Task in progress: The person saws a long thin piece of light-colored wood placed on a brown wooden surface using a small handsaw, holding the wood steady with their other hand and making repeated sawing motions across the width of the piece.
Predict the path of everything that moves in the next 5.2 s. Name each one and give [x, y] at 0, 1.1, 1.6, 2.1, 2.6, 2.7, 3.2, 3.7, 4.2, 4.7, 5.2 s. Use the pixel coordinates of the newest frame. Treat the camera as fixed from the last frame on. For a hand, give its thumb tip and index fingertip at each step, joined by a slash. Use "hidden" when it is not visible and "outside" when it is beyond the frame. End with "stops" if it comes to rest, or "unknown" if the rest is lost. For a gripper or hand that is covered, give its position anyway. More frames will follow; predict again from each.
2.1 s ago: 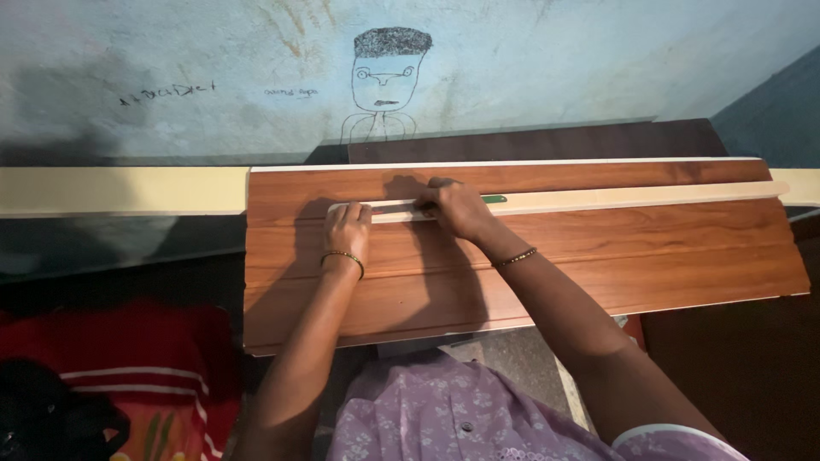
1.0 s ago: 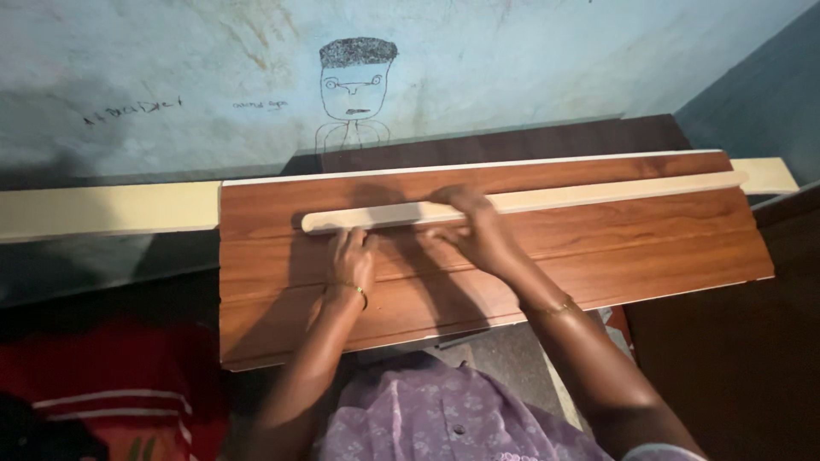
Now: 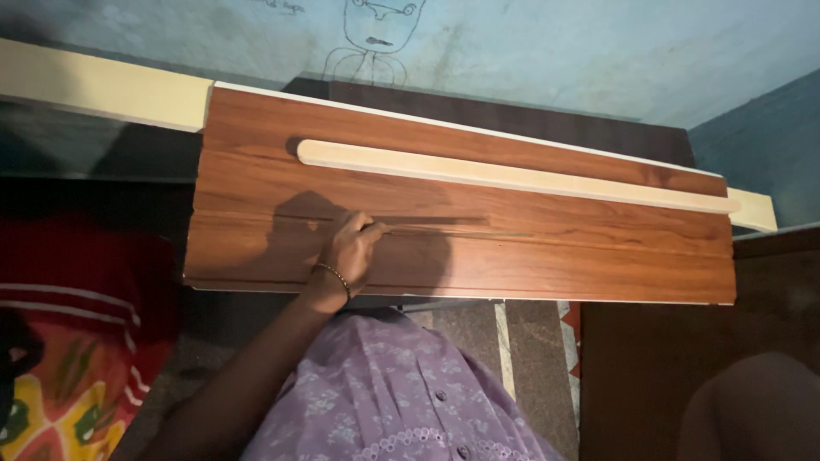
orange and green hacksaw blade: [446, 232] [409, 180] [416, 160] [416, 167] [416, 167] [417, 166] [437, 164] [481, 176] [536, 218] [642, 233] [752, 256]
left hand: [368, 239]/[387, 228] [355, 188]/[367, 182] [351, 162]/[360, 154] [348, 171]/[357, 158] [347, 168]/[356, 157] [350, 169]/[356, 160] [377, 170]/[378, 168] [418, 177]/[421, 173] [466, 201]/[474, 201] [522, 195]/[527, 167] [537, 213]/[535, 171]
right hand: [714, 317]/[726, 311] [442, 202]/[439, 191] [441, 170]/[431, 160] [435, 173]/[430, 164] [433, 173]/[430, 163] [434, 171]/[430, 163] [468, 173]/[455, 165] [507, 186]/[500, 175] [560, 227]/[563, 209] [652, 270]/[660, 257] [740, 279]/[757, 264]

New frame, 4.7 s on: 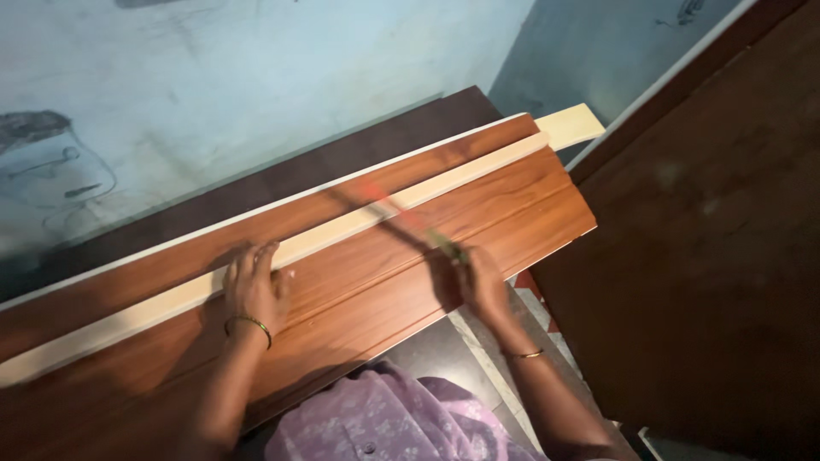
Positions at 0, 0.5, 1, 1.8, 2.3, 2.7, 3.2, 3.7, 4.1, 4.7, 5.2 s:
orange and green hacksaw blade: [427, 234] [562, 175] [558, 180] [482, 203] [502, 202] [390, 246] [377, 256] [394, 259] [292, 308] [211, 357] [217, 355]
left hand: [288, 271]/[275, 243] [324, 273]/[296, 235] [324, 270]/[294, 234] [317, 269]/[290, 234] [314, 274]/[287, 239] [314, 275]/[287, 239] [320, 274]/[288, 237] [127, 353]/[40, 344] [90, 374]/[23, 365] [82, 378]/[16, 369] [80, 379]/[17, 368]
right hand: [455, 264]/[455, 247] [564, 203]/[571, 179] [564, 205]/[562, 182] [499, 231]/[494, 212] [511, 229]/[510, 208] [419, 276]/[410, 251] [402, 286]/[399, 266] [413, 295]/[406, 264] [321, 335]/[313, 309] [257, 384]/[241, 354] [258, 383]/[247, 352]

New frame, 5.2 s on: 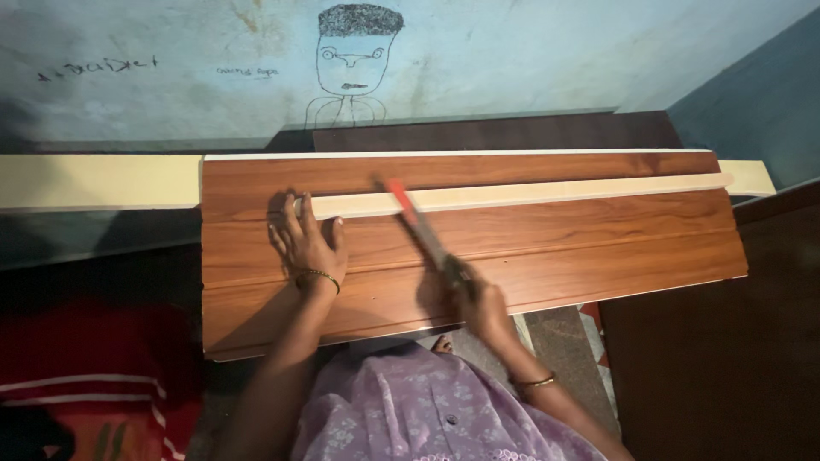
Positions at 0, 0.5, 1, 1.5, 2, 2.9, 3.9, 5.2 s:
orange and green hacksaw blade: [433, 247] [470, 224] [474, 226] [401, 234] [373, 233] [567, 247] [704, 274] [723, 237]
long thin light-colored wooden strip: [518, 193] [518, 193] [518, 193] [518, 193] [518, 193] [518, 193] [550, 195] [529, 193]
left hand: [338, 221]/[305, 193] [338, 222]/[305, 195] [339, 222]/[305, 197] [332, 225]/[293, 197] [330, 224]/[289, 197] [376, 222]/[346, 188] [509, 208]/[510, 183] [521, 205]/[510, 184]
right hand: [459, 283]/[457, 255] [475, 270]/[486, 235] [483, 260]/[482, 238] [426, 271]/[419, 238] [406, 268]/[396, 236] [561, 270]/[576, 244] [695, 293]/[693, 277] [717, 261]/[728, 239]

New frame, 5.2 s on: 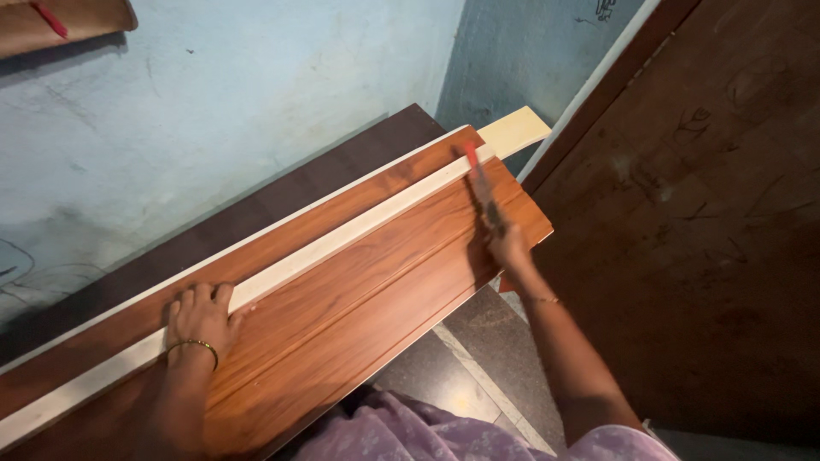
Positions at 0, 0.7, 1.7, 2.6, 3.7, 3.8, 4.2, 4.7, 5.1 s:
orange and green hacksaw blade: [489, 205] [399, 257] [341, 298] [251, 356] [176, 412] [210, 376] [93, 460] [71, 458] outside
left hand: [248, 308]/[227, 291] [245, 310]/[217, 295] [81, 416]/[21, 407] outside outside outside outside outside outside
right hand: [496, 231]/[496, 203] [415, 284]/[406, 254] [356, 329]/[350, 296] [273, 390]/[262, 356] [205, 447]/[188, 412] [226, 414]/[214, 385] outside/[120, 446] outside/[90, 453] outside

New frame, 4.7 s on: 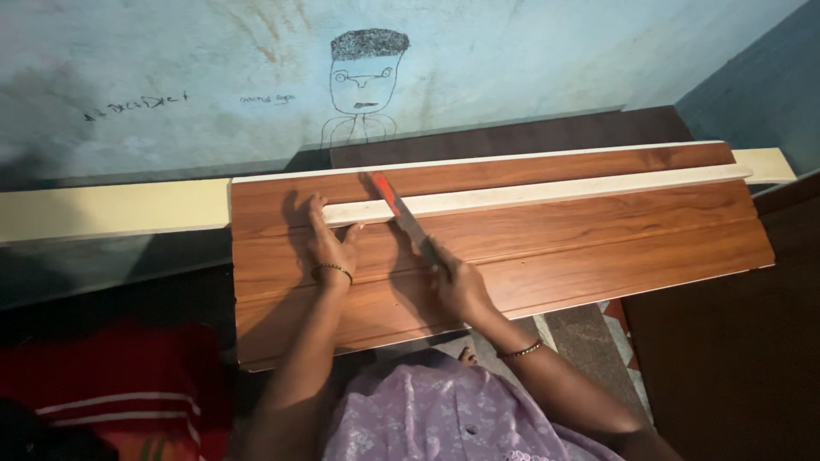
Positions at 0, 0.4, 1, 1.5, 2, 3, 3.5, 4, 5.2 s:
orange and green hacksaw blade: [418, 236] [396, 262] [487, 233] [493, 241] [602, 240] [652, 242] [789, 236] [776, 220] [696, 233]
left hand: [360, 227]/[317, 195] [356, 229]/[315, 195] [361, 227]/[320, 195] [367, 225]/[349, 200] [412, 222]/[391, 194] [545, 226]/[534, 185] [531, 229]/[520, 189] [562, 221]/[550, 180] [545, 222]/[534, 182]
right hand: [435, 272]/[428, 239] [420, 287]/[411, 255] [494, 259]/[493, 233] [509, 275]/[506, 247] [608, 264]/[609, 240] [659, 273]/[662, 249] [768, 247]/[787, 236] [773, 236]/[773, 226] [700, 260]/[706, 235]

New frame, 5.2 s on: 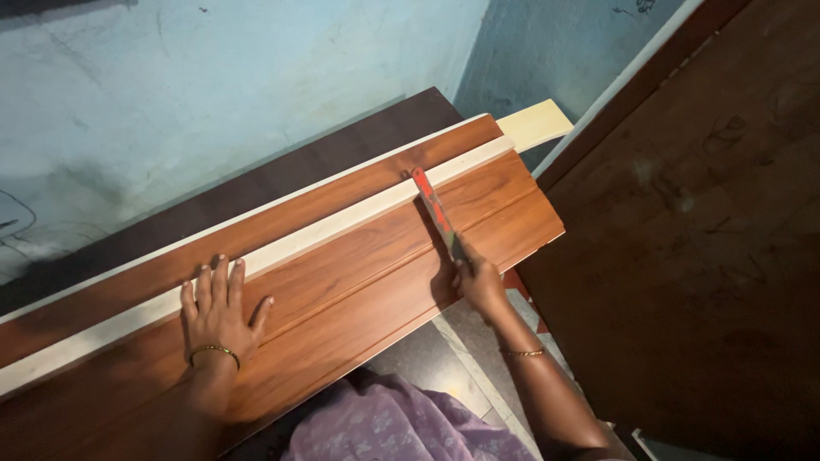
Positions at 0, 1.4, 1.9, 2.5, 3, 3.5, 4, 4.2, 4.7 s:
orange and green hacksaw blade: [448, 236] [416, 244] [374, 262] [340, 284] [263, 318] [147, 384] [118, 393] [166, 358] [79, 410]
left hand: [269, 299]/[236, 258] [264, 301]/[232, 262] [235, 328]/[188, 285] [191, 358]/[128, 322] [146, 381]/[70, 348] [96, 409]/[11, 377] outside outside outside
right hand: [460, 265]/[460, 234] [421, 274]/[423, 245] [378, 289]/[375, 262] [350, 315]/[348, 283] [271, 343]/[272, 313] [181, 417]/[157, 380] [160, 426]/[144, 389] [195, 396]/[185, 359] [125, 434]/[108, 397]

